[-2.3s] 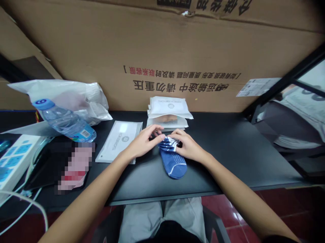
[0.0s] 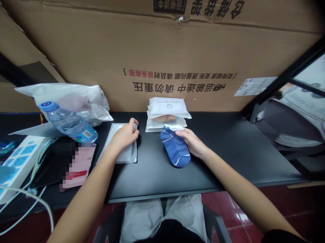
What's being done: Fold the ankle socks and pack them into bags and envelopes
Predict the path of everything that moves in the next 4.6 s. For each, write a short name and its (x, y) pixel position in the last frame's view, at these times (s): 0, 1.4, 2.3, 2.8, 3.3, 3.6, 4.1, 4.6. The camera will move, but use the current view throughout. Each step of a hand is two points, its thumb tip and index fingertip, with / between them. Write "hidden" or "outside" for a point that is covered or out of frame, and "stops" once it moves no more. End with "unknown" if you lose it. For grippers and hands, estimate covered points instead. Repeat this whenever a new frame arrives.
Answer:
blue ankle socks with white stripes: (175, 147) (174, 153) (176, 157) (173, 149) (172, 143) (172, 140) (171, 140) (169, 139)
frosted Rockbros zip bag: (122, 147) (149, 156) (154, 157) (151, 151) (150, 146) (153, 149) (153, 151) (153, 148)
left hand: (137, 132)/(139, 125) (163, 138)/(154, 136) (169, 142)/(167, 142) (166, 140)/(166, 140) (168, 155)/(167, 159) (171, 157)/(173, 161) (172, 157)/(173, 160) (169, 154)/(172, 158)
right hand: (174, 132)/(170, 130) (166, 139)/(166, 136) (165, 137)/(168, 146) (169, 144)/(172, 136) (173, 154)/(165, 136) (169, 143)/(165, 133) (166, 142)/(163, 133) (166, 145)/(163, 131)

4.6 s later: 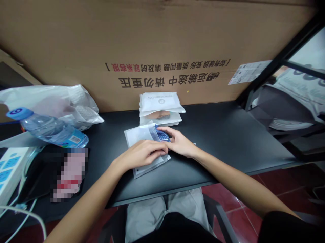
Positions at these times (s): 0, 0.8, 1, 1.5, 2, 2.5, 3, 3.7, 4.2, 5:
blue ankle socks with white stripes: (162, 137) (164, 146) (164, 153) hidden hidden hidden hidden hidden hidden hidden
frosted Rockbros zip bag: (146, 148) (149, 149) (149, 155) (150, 165) (153, 166) (150, 156) (146, 153) (140, 156) (137, 149) (156, 153)
left hand: (164, 152)/(167, 156) (165, 152)/(166, 151) (149, 131)/(149, 132) (153, 131)/(150, 138) (155, 131)/(153, 136) (143, 126)/(140, 134) (140, 124)/(140, 125) (161, 144)/(159, 145) (163, 156)/(156, 159) (167, 185)/(160, 188)
right hand: (160, 143)/(156, 129) (159, 142)/(156, 135) (159, 149)/(156, 143) (160, 163)/(159, 153) (160, 169)/(160, 164) (164, 134)/(165, 139) (160, 146)/(166, 150) (159, 148)/(163, 142) (165, 152)/(163, 147) (166, 140)/(169, 135)

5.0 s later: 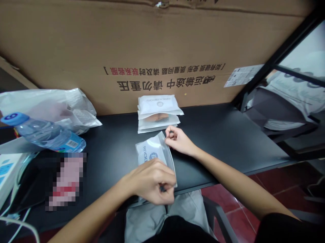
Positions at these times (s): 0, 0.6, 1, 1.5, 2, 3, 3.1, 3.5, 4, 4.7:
frosted Rockbros zip bag: (155, 156) (163, 143) (161, 154) stops
frosted zip bag with white contents: (159, 105) (159, 105) (159, 105) (159, 111) (162, 138) (159, 137) stops
left hand: (167, 188)/(160, 192) (137, 162)/(135, 164) (136, 141)/(138, 141) (140, 129)/(143, 121) (150, 146)/(143, 155) (132, 128)/(135, 124) (132, 125)/(134, 122) (126, 117)/(131, 115) (126, 116)/(127, 112) (132, 125)/(131, 118)
right hand: (165, 143)/(168, 137) (184, 141)/(184, 139) (183, 122)/(186, 123) (183, 116)/(180, 116) (175, 131)/(172, 129) (181, 120)/(175, 119) (181, 117)/(175, 117) (179, 114)/(175, 112) (185, 107)/(179, 108) (178, 119)/(175, 115)

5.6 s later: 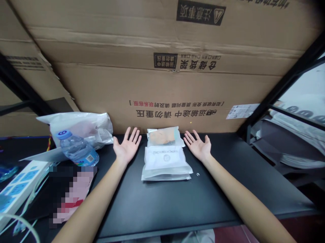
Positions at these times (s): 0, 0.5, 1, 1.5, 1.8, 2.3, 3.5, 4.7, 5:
left hand: (114, 135)/(130, 127) (143, 145)/(143, 139) (144, 145)/(143, 139) unknown
right hand: (205, 134)/(193, 129) (184, 144)/(182, 138) stops

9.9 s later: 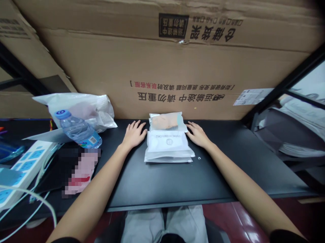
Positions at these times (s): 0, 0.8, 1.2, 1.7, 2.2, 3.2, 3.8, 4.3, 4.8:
frosted zip bag with white contents: (169, 144) (169, 144) (169, 144) (172, 144) (163, 136) (173, 129) (175, 141) (178, 146) (173, 141)
left hand: (146, 130)/(145, 124) (146, 130)/(145, 124) (146, 122)/(148, 122) (169, 148)/(169, 149) (168, 137)/(168, 134) (159, 130)/(159, 130) (171, 151)/(168, 156) (169, 133)/(165, 123) (170, 134)/(167, 128)
right hand: (187, 131)/(185, 125) (187, 132)/(185, 126) (198, 127)/(195, 130) (192, 131)/(187, 132) (180, 138)/(175, 136) (199, 123)/(196, 118) (194, 132)/(184, 129) (189, 129)/(181, 124) (179, 136)/(176, 137)

